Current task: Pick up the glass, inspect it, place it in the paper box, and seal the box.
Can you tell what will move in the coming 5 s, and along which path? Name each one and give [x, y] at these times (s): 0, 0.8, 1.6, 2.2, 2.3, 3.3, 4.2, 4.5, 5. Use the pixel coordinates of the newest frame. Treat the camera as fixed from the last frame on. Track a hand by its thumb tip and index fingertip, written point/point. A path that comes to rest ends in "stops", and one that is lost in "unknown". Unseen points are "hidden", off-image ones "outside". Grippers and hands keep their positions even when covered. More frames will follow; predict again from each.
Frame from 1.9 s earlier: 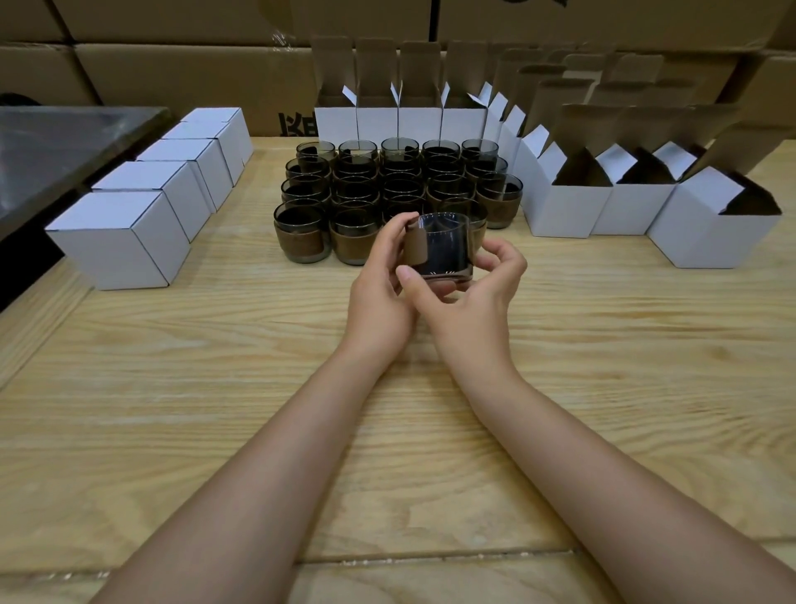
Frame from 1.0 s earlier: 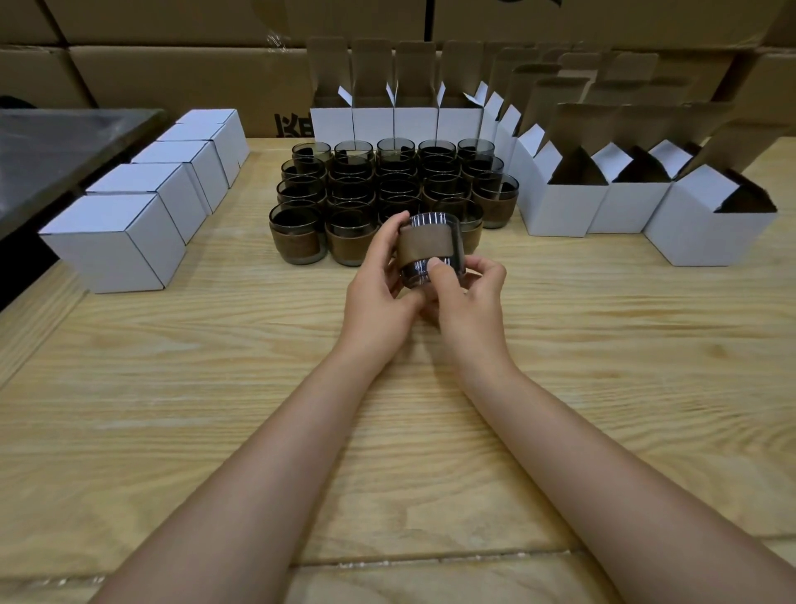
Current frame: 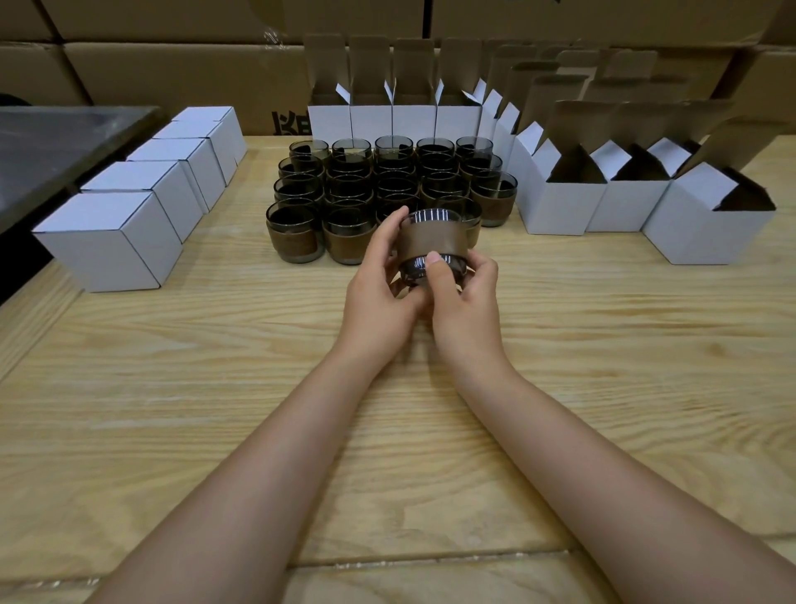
smoked glass with brown sleeve: [432, 247] [436, 246] [434, 255] [434, 257] [434, 256] [435, 269] [432, 263] [423, 264] [432, 265]
left hand: [433, 282]/[406, 207] [441, 287]/[393, 200] [451, 297]/[419, 217] [453, 288]/[414, 222] [452, 295]/[415, 223] [449, 308]/[434, 228] [461, 307]/[421, 231] [455, 306]/[415, 232] [445, 303]/[420, 228]
right hand: [426, 257]/[452, 248] [413, 258]/[463, 237] [462, 220]/[424, 241] [453, 247]/[431, 232] [452, 253]/[430, 228] [456, 246]/[433, 237] [457, 229]/[433, 207] [448, 230]/[432, 209] [457, 239]/[428, 227]

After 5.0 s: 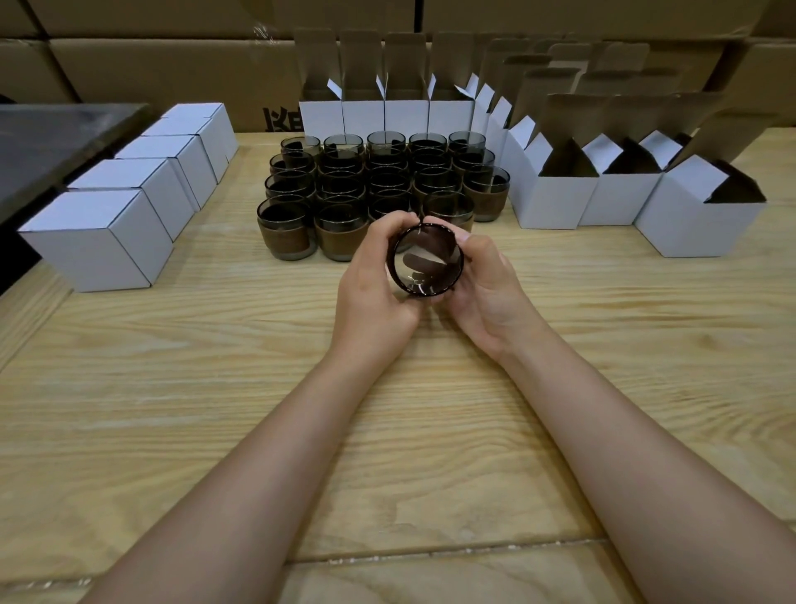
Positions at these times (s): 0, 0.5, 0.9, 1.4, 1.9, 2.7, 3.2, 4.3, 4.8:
smoked glass with brown sleeve: [424, 260] [434, 254] [431, 255] [421, 263] [432, 255] [414, 262] [404, 262] [390, 258] [387, 255]
white paper box: [699, 212] [699, 212] [699, 212] [699, 212] [699, 212] [699, 212] [699, 212] [649, 230] [484, 249]
left hand: [438, 298]/[411, 223] [458, 299]/[422, 216] [459, 301]/[414, 224] [456, 298]/[408, 230] [453, 297]/[416, 221] [430, 287]/[394, 235] [425, 283]/[373, 228] [411, 276]/[355, 224] [423, 249]/[372, 200]
right hand: [449, 234]/[420, 222] [460, 221]/[424, 234] [457, 218]/[415, 234] [436, 235]/[425, 225] [457, 222]/[420, 222] [448, 237]/[441, 279] [501, 219]/[512, 199] [644, 222]/[663, 230] [452, 242]/[478, 241]

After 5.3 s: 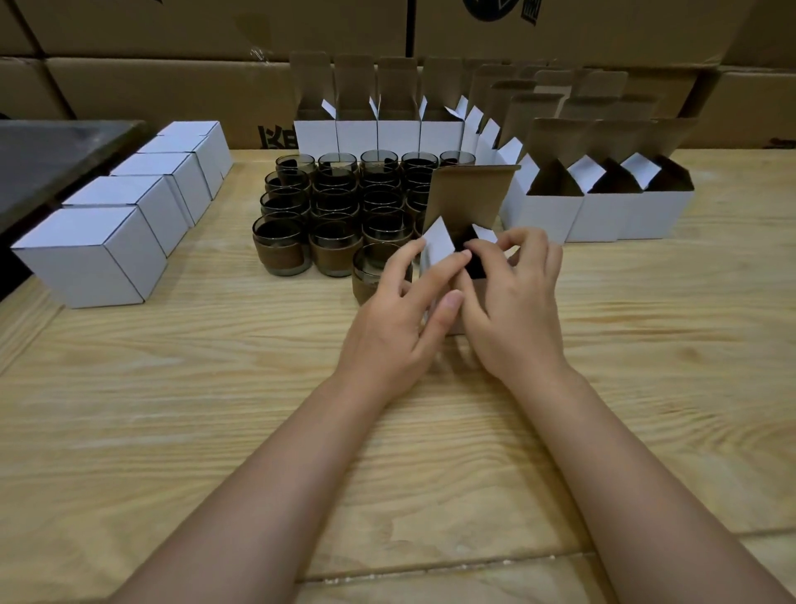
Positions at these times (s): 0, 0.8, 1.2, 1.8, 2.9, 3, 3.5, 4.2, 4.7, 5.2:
smoked glass with brown sleeve: [377, 271] [377, 271] [377, 271] [387, 260] [512, 222] [507, 230] [470, 268] [450, 275] [450, 275] hidden
white paper box: [463, 276] [489, 286] [490, 287] [487, 287] [487, 287] [487, 287] [460, 303] stops
left hand: [457, 290]/[465, 249] [440, 290]/[434, 257] [408, 275]/[334, 224] [417, 279]/[357, 229] [469, 322]/[414, 240] [467, 322]/[414, 243] [464, 331]/[435, 256] [455, 332]/[438, 259] [450, 329]/[437, 257] [465, 329]/[450, 257]
right hand: [459, 264]/[470, 248] [543, 274]/[521, 214] [539, 264]/[523, 212] [546, 234]/[565, 200] [493, 226]/[520, 181] [492, 228]/[514, 189] [448, 273]/[452, 233] [475, 248]/[469, 228] [480, 257]/[472, 229] [475, 262]/[480, 224]

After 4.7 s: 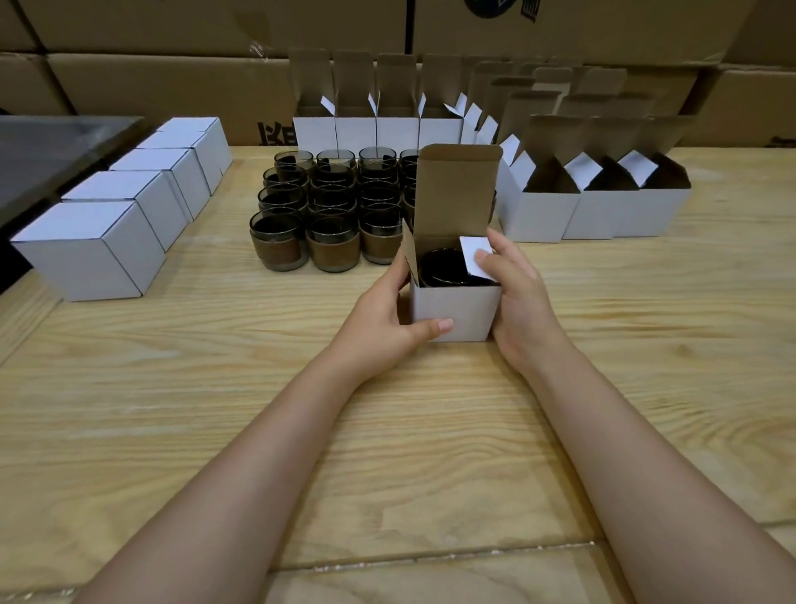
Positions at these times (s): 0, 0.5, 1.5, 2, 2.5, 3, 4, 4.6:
white paper box: [454, 295] [453, 294] [452, 291] [449, 290] [445, 289] [445, 287] [324, 292] [82, 307]
left hand: [444, 324]/[432, 253] [459, 324]/[444, 252] [455, 324]/[429, 244] [453, 324]/[415, 227] [457, 301]/[444, 247] [425, 264]/[435, 264] [347, 299]/[293, 280] [67, 314]/[62, 275]
right hand: [475, 253]/[467, 225] [469, 258]/[475, 219] [482, 264]/[474, 245] [480, 265]/[476, 244] [479, 267]/[474, 258] [481, 265]/[471, 255] [461, 271]/[448, 252] [469, 273]/[450, 256]

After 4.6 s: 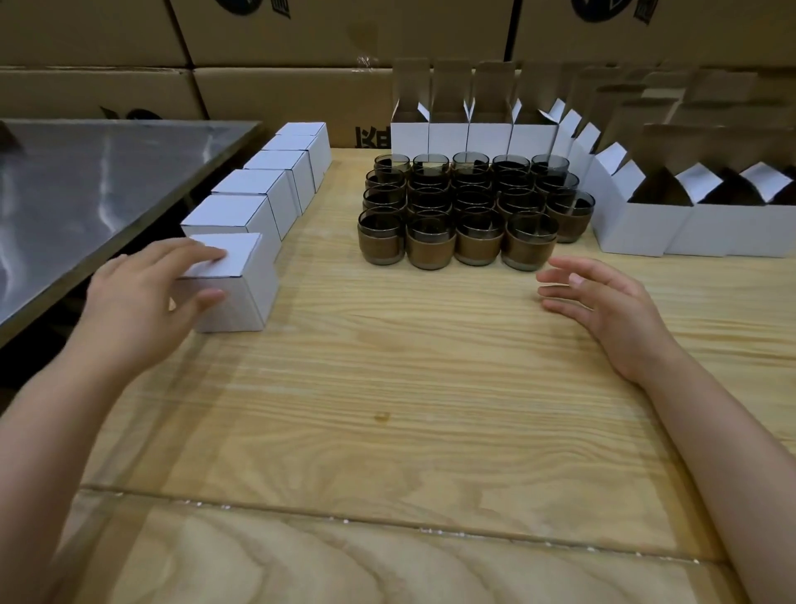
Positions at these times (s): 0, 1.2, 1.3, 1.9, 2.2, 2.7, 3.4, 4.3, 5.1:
white paper box: [231, 281] [205, 270] stops
smoked glass with brown sleeve: [529, 240] [529, 240] [529, 240] [529, 240] [533, 237] [531, 271] [527, 270] [524, 282] [512, 274]
left hand: [219, 287]/[218, 254] [449, 293]/[481, 300] [460, 300]/[490, 303] [456, 300]/[487, 302] [456, 297]/[487, 299] [481, 298]/[490, 268] [497, 307]/[493, 251] [512, 321]/[511, 253] [522, 314]/[503, 246]
right hand: [567, 280]/[548, 262] [565, 280]/[550, 266] [562, 281]/[548, 267] [534, 269]/[577, 239] [504, 246]/[567, 215] [498, 286]/[537, 250] [489, 303]/[525, 244] [480, 285]/[522, 250] [528, 254]/[505, 239]

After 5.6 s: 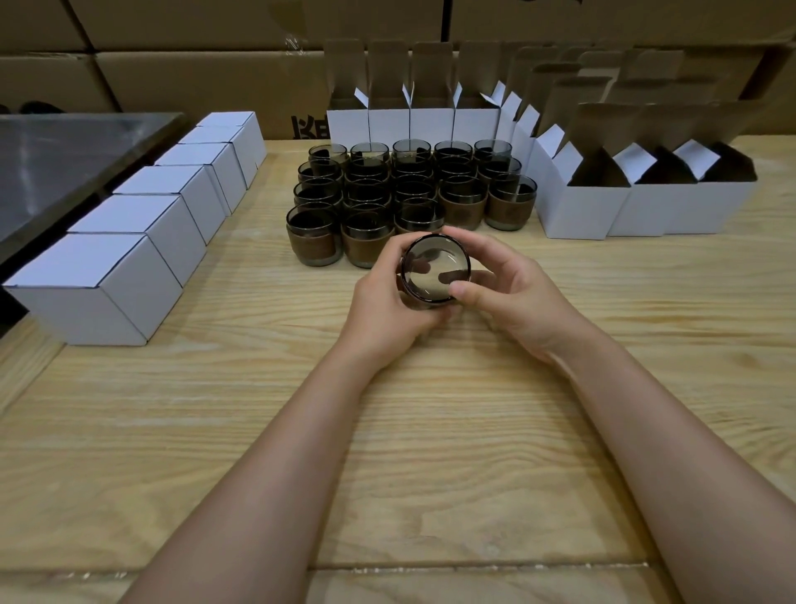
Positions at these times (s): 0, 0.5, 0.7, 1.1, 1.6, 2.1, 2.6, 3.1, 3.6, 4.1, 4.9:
smoked glass with brown sleeve: [434, 270] [452, 278] [456, 282] [452, 284] [437, 264] [446, 261] [456, 266] [453, 279] [453, 282] [438, 268] [447, 278]
left hand: [462, 309]/[433, 238] [456, 315]/[444, 245] [463, 319]/[452, 246] [469, 322]/[452, 248] [464, 302]/[435, 233] [477, 313]/[428, 204] [471, 296]/[438, 220] [475, 326]/[459, 225] [470, 322]/[459, 238] [459, 312]/[444, 232] [471, 322]/[465, 236]
right hand: [444, 290]/[441, 227] [417, 294]/[456, 243] [421, 271]/[464, 244] [470, 237]/[466, 251] [462, 254]/[445, 225] [464, 238]/[451, 243] [469, 235]/[454, 226] [472, 239]/[438, 242] [429, 269]/[432, 256] [434, 294]/[429, 244] [462, 228]/[448, 248]

